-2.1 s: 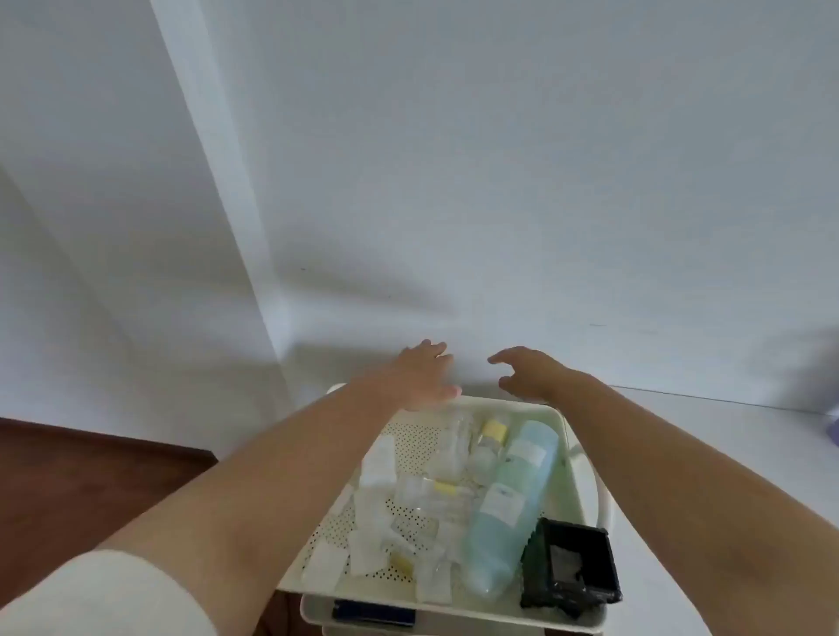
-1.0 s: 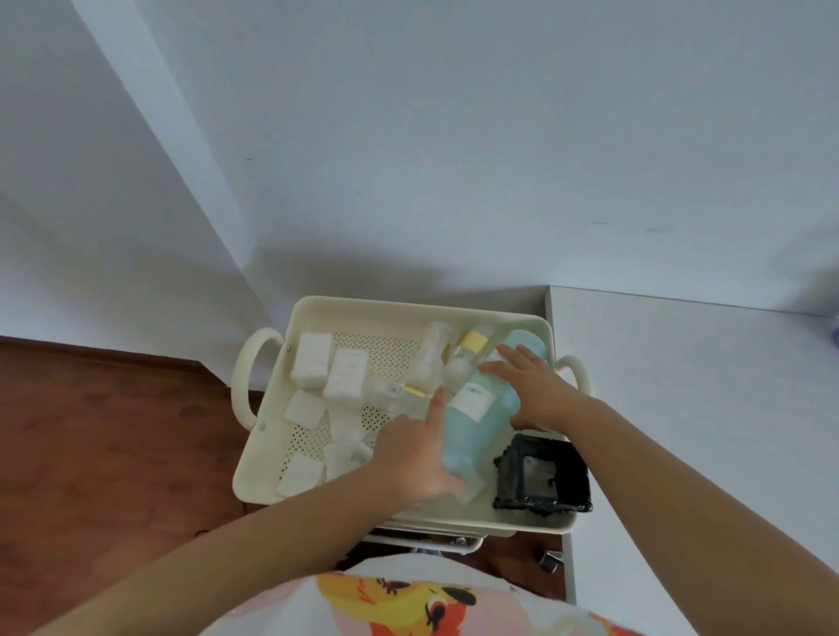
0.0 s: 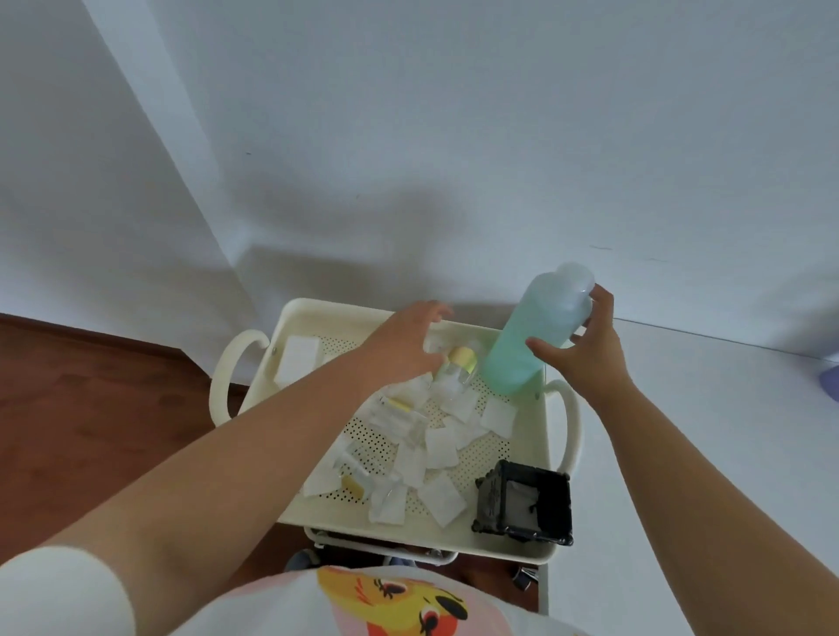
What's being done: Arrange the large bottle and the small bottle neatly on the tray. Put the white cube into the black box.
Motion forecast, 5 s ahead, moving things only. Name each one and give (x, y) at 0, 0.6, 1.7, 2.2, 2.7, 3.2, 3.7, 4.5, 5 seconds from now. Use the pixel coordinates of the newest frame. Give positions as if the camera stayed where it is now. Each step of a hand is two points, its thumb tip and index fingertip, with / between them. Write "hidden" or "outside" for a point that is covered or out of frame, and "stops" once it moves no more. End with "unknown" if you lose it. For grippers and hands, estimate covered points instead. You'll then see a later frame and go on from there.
small clear bottle with yellow label: hidden (430, 367) (439, 337) stops
small clear bottle with yellow label: (455, 371) (455, 375) (471, 341) stops
small clear bottle with yellow label: (392, 417) (392, 417) (392, 417) (392, 417) (380, 394) (396, 344) (396, 335) (404, 336) (404, 336)
small clear bottle with yellow label: (349, 473) (349, 473) (349, 473) (344, 468) (356, 469) (361, 358) (371, 330) stops
white cube stack of pads: (330, 384) (330, 384) (330, 384) (330, 384) (330, 384) (330, 384) (330, 384) (326, 387) (316, 362)
left hand: (446, 356)/(451, 310) (432, 406)/(409, 353) (442, 350)/(438, 313) (336, 479)/(359, 434) (344, 485)/(353, 442) (367, 372)/(369, 332) (374, 345)/(378, 307) (303, 366)/(315, 347) (296, 352)/(315, 331)
right hand: (529, 343)/(576, 286) (470, 408)/(448, 392) (483, 358)/(469, 325) (377, 421)/(369, 369) (379, 429)/(370, 358) (400, 364)/(385, 321) (399, 352)/(391, 311) (337, 421)/(323, 374) (325, 364)/(324, 338)

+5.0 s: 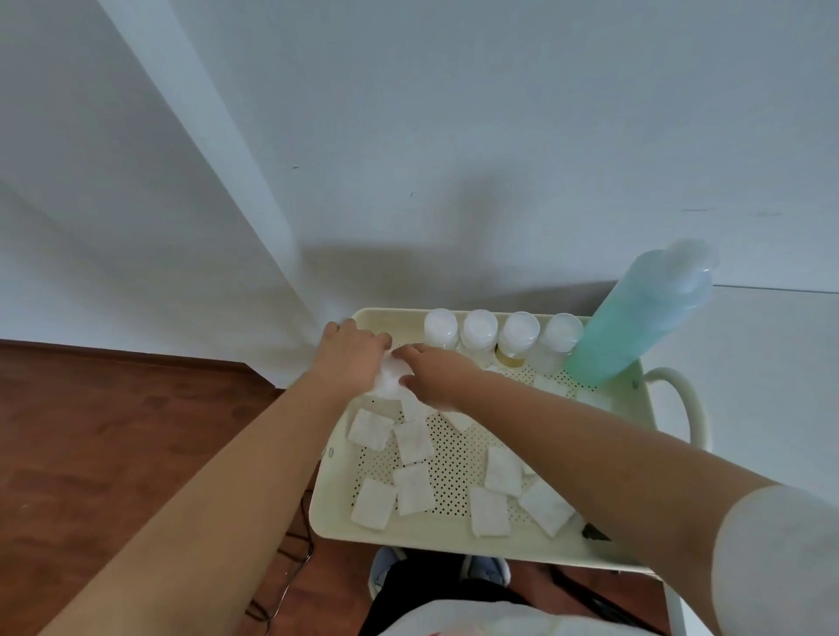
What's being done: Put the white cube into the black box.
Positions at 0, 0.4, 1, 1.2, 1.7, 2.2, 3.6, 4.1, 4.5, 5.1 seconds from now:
white cube stack of pads: (392, 375) (394, 346) (391, 334) (396, 335) (403, 336) stops
white square pad: (371, 429) (371, 429) (371, 429) (371, 429) (379, 432) (388, 435) (561, 454) (562, 462) (578, 465) (657, 495)
white square pad: (416, 407) (416, 407) (416, 407) (416, 407) (416, 407) (416, 405) (652, 507) (641, 512) (646, 508) hidden
left hand: (371, 367)/(386, 342) (362, 323)/(372, 306) (360, 345)/(372, 322) (363, 352)/(373, 317) (366, 432)/(375, 411) (375, 434)/(377, 425) (552, 453)/(565, 447) (555, 461)/(563, 451) (571, 463)/(589, 459) (650, 487)/(657, 462)
right hand: (402, 376)/(396, 349) (404, 366)/(406, 345) (427, 357)/(406, 316) (416, 367)/(399, 331) (433, 400)/(417, 381) (427, 406)/(425, 398) (669, 493)/(666, 506) (662, 495)/(661, 502) (666, 492)/(661, 511) (678, 490)/(689, 479)

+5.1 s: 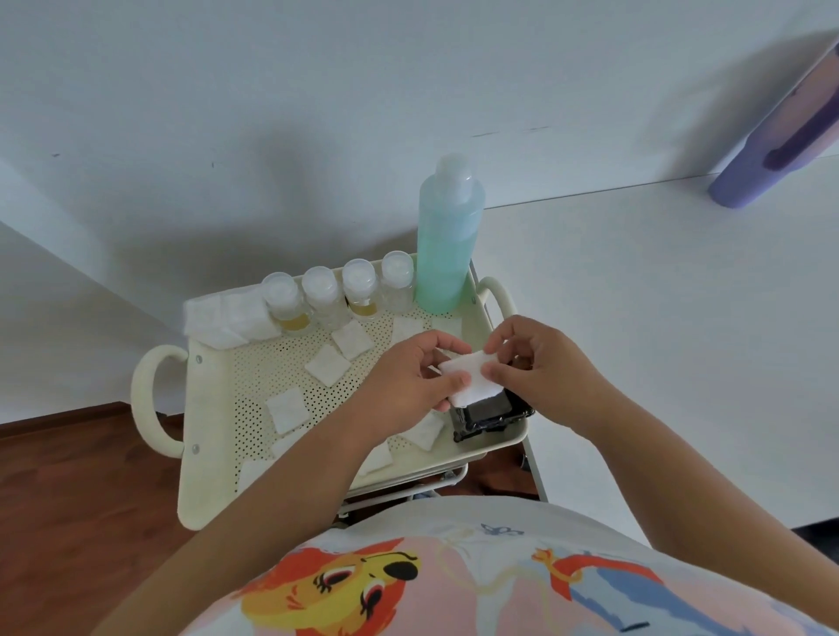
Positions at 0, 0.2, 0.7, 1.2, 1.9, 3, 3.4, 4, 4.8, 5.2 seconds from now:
white square pad: (471, 378) (491, 390) (478, 404) hidden hidden hidden hidden hidden hidden hidden
white square pad: (447, 328) (447, 328) (447, 328) (445, 336) (437, 339) (480, 395) (481, 400) (481, 392) hidden hidden
white square pad: hidden hidden (406, 380) (406, 385) (397, 387) (392, 385) (399, 383) (442, 360) (480, 398) (486, 396)
left hand: (467, 374)/(469, 351) (437, 356)/(434, 342) (409, 409)/(411, 395) (406, 378)/(391, 364) (399, 386)/(403, 365) (387, 381)/(398, 366) (396, 380)/(406, 364) (434, 354)/(440, 340) (379, 393)/(381, 384) (377, 409)/(373, 387)
right hand: (485, 368)/(487, 355) (504, 375)/(493, 377) (488, 381)/(466, 386) (452, 317)/(439, 316) (446, 331)/(439, 328) (494, 377)/(471, 392) (506, 382)/(469, 397) (474, 347)/(470, 330) (486, 381)/(481, 375) (418, 335)/(410, 324)

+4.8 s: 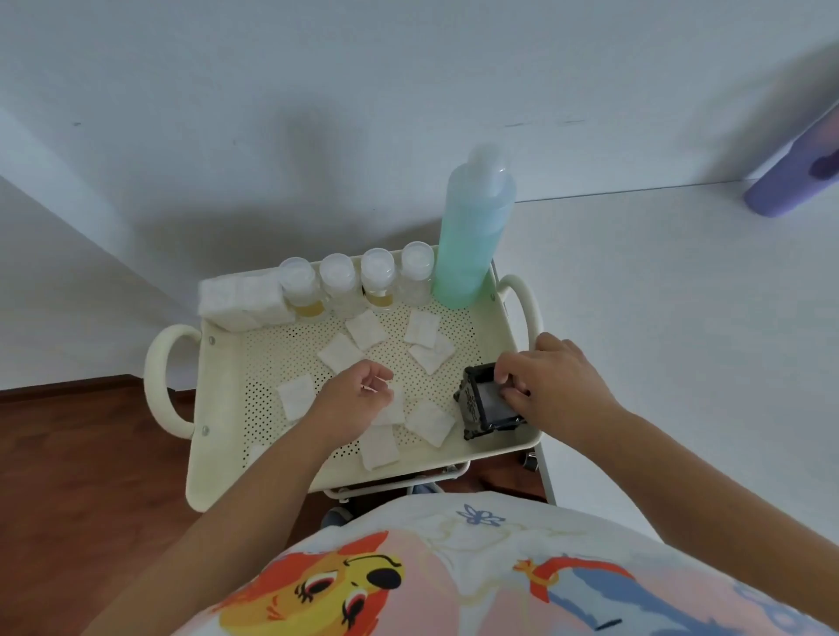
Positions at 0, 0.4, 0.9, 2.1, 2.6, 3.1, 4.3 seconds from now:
white square pad: (422, 328) (422, 328) (419, 339) (495, 401) (496, 402) (501, 409) hidden
white square pad: (391, 407) (388, 404) (375, 394) (402, 359) (408, 356) (479, 365) (503, 400)
left hand: (391, 388)/(393, 378) (387, 403)/(384, 381) (379, 396)/(376, 378) (397, 369)/(384, 350) (402, 366)/(392, 347) (468, 371)/(459, 352) (378, 444)/(368, 437)
right hand: (502, 384)/(498, 377) (434, 331)/(426, 319) (435, 329)/(426, 325) (510, 399)/(508, 393) (487, 407)/(504, 411) (498, 357)/(504, 342) (424, 349)/(434, 339)

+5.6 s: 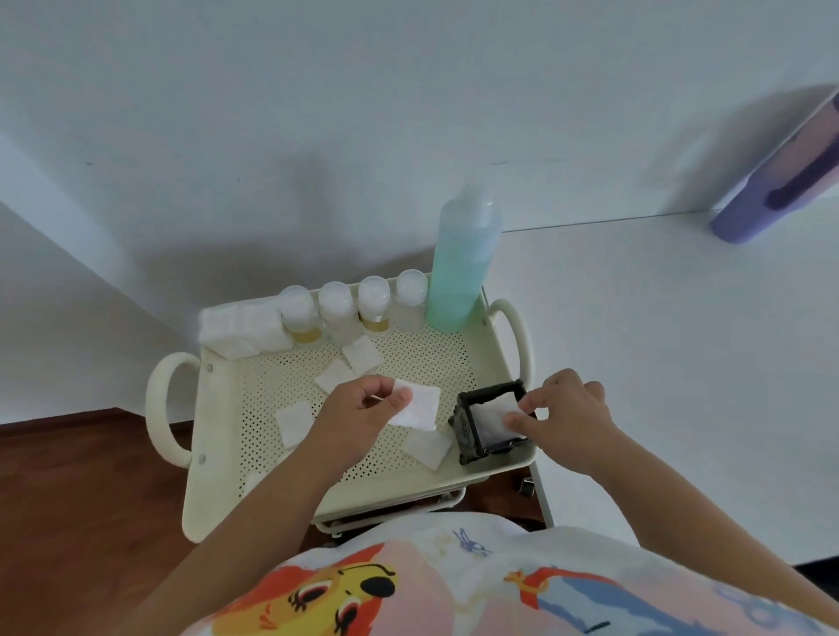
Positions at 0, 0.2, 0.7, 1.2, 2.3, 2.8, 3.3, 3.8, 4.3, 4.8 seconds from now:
white square pad: (416, 405) (415, 410) (424, 405) (429, 405) (493, 418) (497, 416) (500, 414) (500, 414) hidden hidden
white square pad: (426, 447) (426, 447) (426, 447) (426, 447) (426, 447) (426, 447) (411, 450) (387, 453) (495, 411) (496, 409)
white square pad: (294, 424) (294, 424) (294, 424) (294, 424) (294, 424) (294, 424) (299, 430) (337, 418) (396, 390) (440, 383)
left hand: (406, 387)/(409, 396) (407, 391)/(411, 399) (417, 388)/(419, 395) (421, 389)/(424, 395) (386, 413)/(387, 410) (294, 441)/(290, 420) (318, 443)/(307, 432) (349, 421)/(331, 389) (396, 388)/(395, 377) (440, 379)/(439, 345)
right hand: (502, 413)/(512, 415) (489, 410)/(508, 433) (491, 391)/(503, 421) (499, 410)/(510, 397) (505, 406)/(510, 416) (415, 418)/(403, 409) (424, 448)/(408, 429) (386, 446)/(382, 443) (504, 403)/(503, 377) (508, 387)/(510, 364)

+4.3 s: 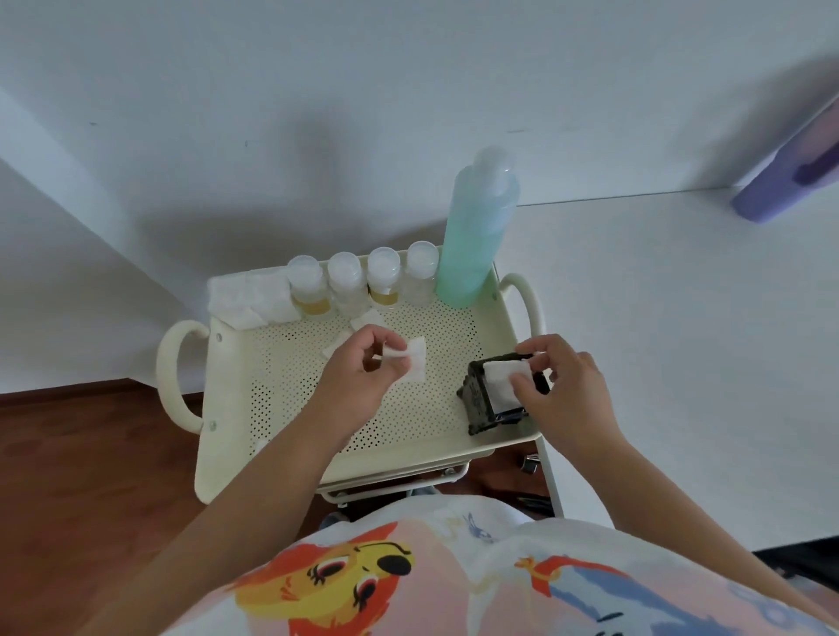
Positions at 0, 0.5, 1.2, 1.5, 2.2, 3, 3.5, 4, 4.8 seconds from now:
white square pad: (406, 359) (452, 352) (504, 366) (516, 381) (503, 381) hidden hidden (508, 386) hidden
white square pad: (272, 454) (272, 454) (272, 454) (272, 454) (272, 454) (276, 459) (294, 415) (398, 371) (465, 361)
white square pad: (337, 346) (337, 346) (337, 346) (337, 346) (337, 346) (334, 354) (349, 349) (502, 352) (510, 384)
left hand: (405, 358)/(405, 347) (450, 350)/(451, 315) (501, 369)/(495, 333) (501, 393)/(494, 381) (505, 403)/(501, 386) (262, 463)/(268, 448) (300, 410)/(297, 406) (394, 361)/(396, 368) (459, 351)/(463, 348)
right hand: (514, 375)/(514, 349) (519, 360)/(522, 336) (510, 365)/(518, 344) (519, 377)/(512, 359) (507, 389)/(516, 381) (351, 351)/(324, 335) (351, 361)/(356, 349) (510, 355)/(503, 353) (512, 358)/(525, 356)

